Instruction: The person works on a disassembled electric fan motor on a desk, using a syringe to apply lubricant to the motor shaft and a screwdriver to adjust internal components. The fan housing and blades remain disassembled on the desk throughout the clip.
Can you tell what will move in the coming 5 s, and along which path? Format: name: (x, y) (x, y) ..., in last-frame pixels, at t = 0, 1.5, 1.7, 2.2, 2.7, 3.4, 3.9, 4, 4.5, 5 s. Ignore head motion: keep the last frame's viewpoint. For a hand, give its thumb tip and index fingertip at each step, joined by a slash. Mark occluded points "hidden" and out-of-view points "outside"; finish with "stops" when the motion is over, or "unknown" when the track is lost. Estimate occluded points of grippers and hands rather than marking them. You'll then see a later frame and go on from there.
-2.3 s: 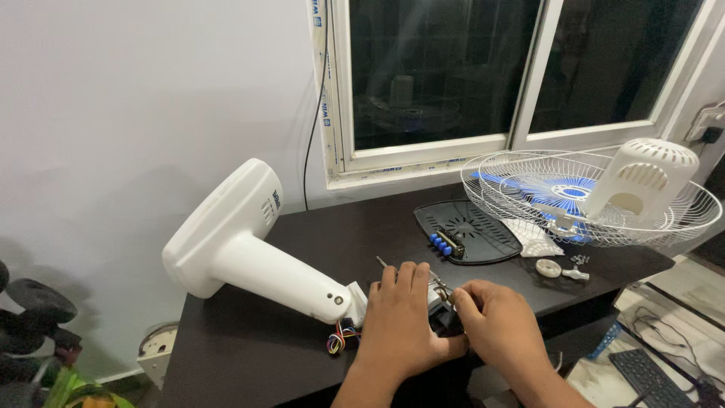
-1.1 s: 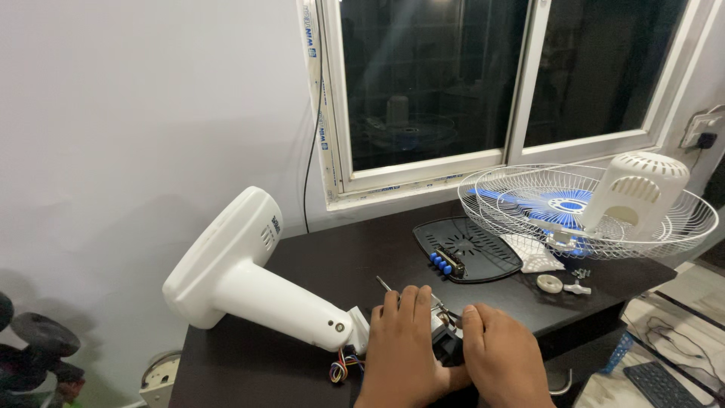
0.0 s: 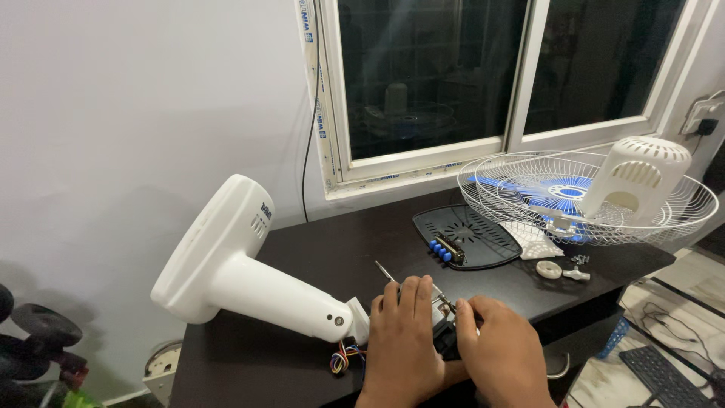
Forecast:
white fan stand with exposed motor: (281, 299) (281, 298) (281, 294) (279, 294) (278, 292) (292, 281) (317, 244) (319, 243) (313, 252) (310, 269)
thin blue screwdriver: (451, 304) (437, 290) (436, 288) (438, 288) (437, 290) (474, 288) (477, 275) (478, 274) (476, 275) (480, 279)
left hand: (438, 339)/(424, 276) (471, 348)/(419, 277) (472, 348)/(420, 277) (476, 348)/(423, 276) (473, 349)/(422, 276) (463, 334)/(421, 268) (456, 311)/(426, 249) (456, 313)/(425, 250) (452, 311)/(422, 251) (460, 314)/(421, 258)
right hand: (462, 303)/(467, 315) (441, 287)/(450, 298) (445, 292)/(456, 304) (445, 293)/(453, 298) (444, 297)/(451, 299) (483, 294)/(483, 289) (488, 277)/(490, 276) (487, 275)/(490, 274) (487, 277)/(491, 275) (492, 282)/(494, 281)

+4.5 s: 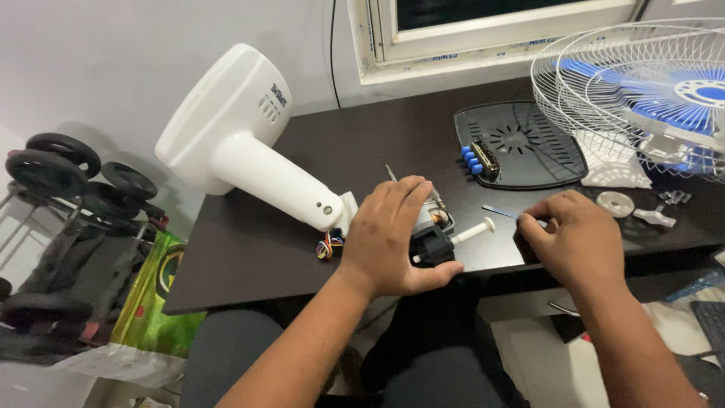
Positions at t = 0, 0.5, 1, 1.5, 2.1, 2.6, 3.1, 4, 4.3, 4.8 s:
white fan stand with exposed motor: (278, 181) (275, 202) (262, 206) (269, 198) (269, 197) (265, 227) (236, 244) (239, 223) (247, 227) (258, 224)
thin blue screwdriver: (510, 215) (515, 221) (505, 226) (519, 250) (538, 262) (565, 232) (472, 224) (456, 261) (463, 264) (464, 263)
left hand: (456, 267)/(425, 186) (466, 272)/(425, 195) (473, 276)/(427, 198) (474, 273)/(431, 195) (467, 278)/(433, 194) (482, 291)/(433, 211) (470, 281)/(412, 209) (454, 299)/(415, 215) (451, 296)/(428, 225) (450, 206)/(435, 212)
right hand: (525, 220)/(532, 217) (530, 227)/(533, 226) (516, 261)/(516, 231) (537, 270)/(530, 250) (552, 269)/(557, 260) (582, 242)/(579, 235) (487, 235)/(489, 216) (467, 273)/(480, 265) (477, 284)/(483, 280) (482, 289)/(486, 292)

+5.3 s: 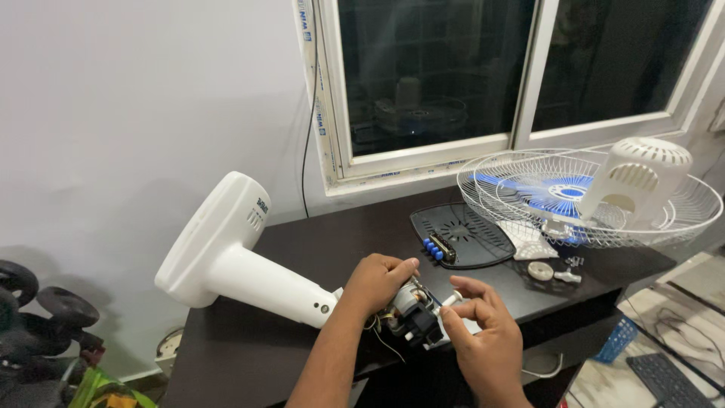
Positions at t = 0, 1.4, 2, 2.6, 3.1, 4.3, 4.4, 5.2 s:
right hand: (444, 311)/(445, 316) (450, 305)/(448, 312) (440, 314)/(447, 318) (443, 305)/(451, 310) (452, 295)/(455, 302) (438, 293)/(442, 295) (440, 292)/(443, 294) (448, 298)/(453, 304)

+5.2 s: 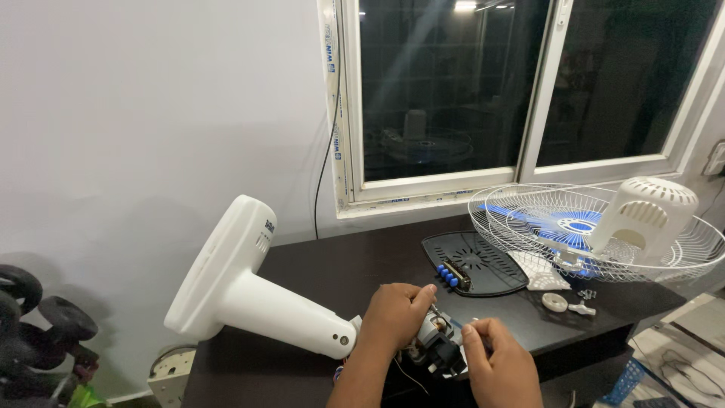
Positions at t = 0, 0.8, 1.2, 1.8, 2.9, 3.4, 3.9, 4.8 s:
right hand: (468, 330)/(472, 336) (462, 333)/(464, 348) (455, 332)/(460, 339) (470, 319)/(474, 324) (451, 330)/(456, 333) (462, 336)/(453, 313) (458, 322)/(464, 324) (451, 324)/(453, 319)

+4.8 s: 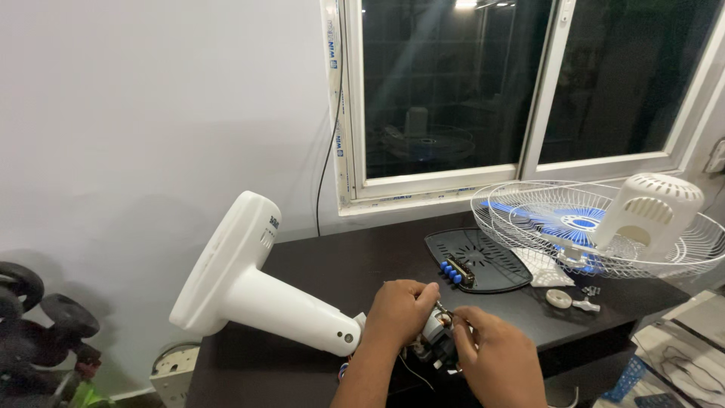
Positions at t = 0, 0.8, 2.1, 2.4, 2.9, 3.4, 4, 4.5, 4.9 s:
thin blue screwdriver: (449, 314) (444, 311) (448, 308) (449, 308) (467, 306) (470, 318) (463, 317) (457, 321) (457, 319)
right hand: (454, 321)/(456, 316) (454, 316)/(455, 325) (455, 307)/(462, 307) (458, 308)/(464, 312) (462, 306)/(454, 295) (475, 322)/(482, 328) (467, 329)/(477, 334) stops

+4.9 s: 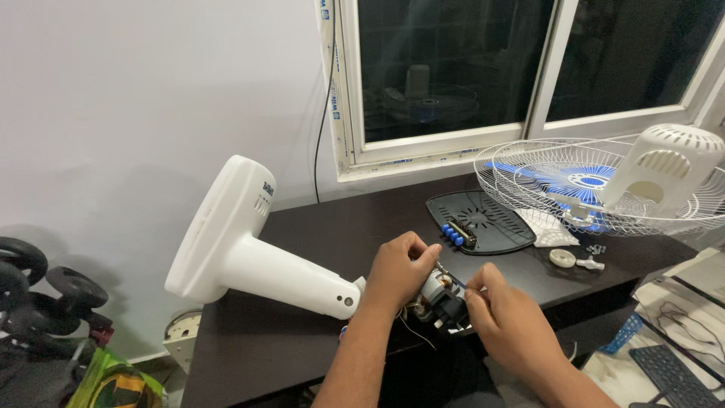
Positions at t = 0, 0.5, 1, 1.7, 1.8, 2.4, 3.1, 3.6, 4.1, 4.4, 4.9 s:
right hand: (466, 293)/(477, 296) (472, 299)/(479, 295) (476, 277)/(484, 289) (464, 282)/(471, 281) (461, 284)/(469, 281) (465, 289)/(469, 285) (468, 273)/(468, 291) (465, 273)/(464, 287) (465, 289)/(469, 277) (465, 284)/(462, 278) (464, 277)/(469, 287)

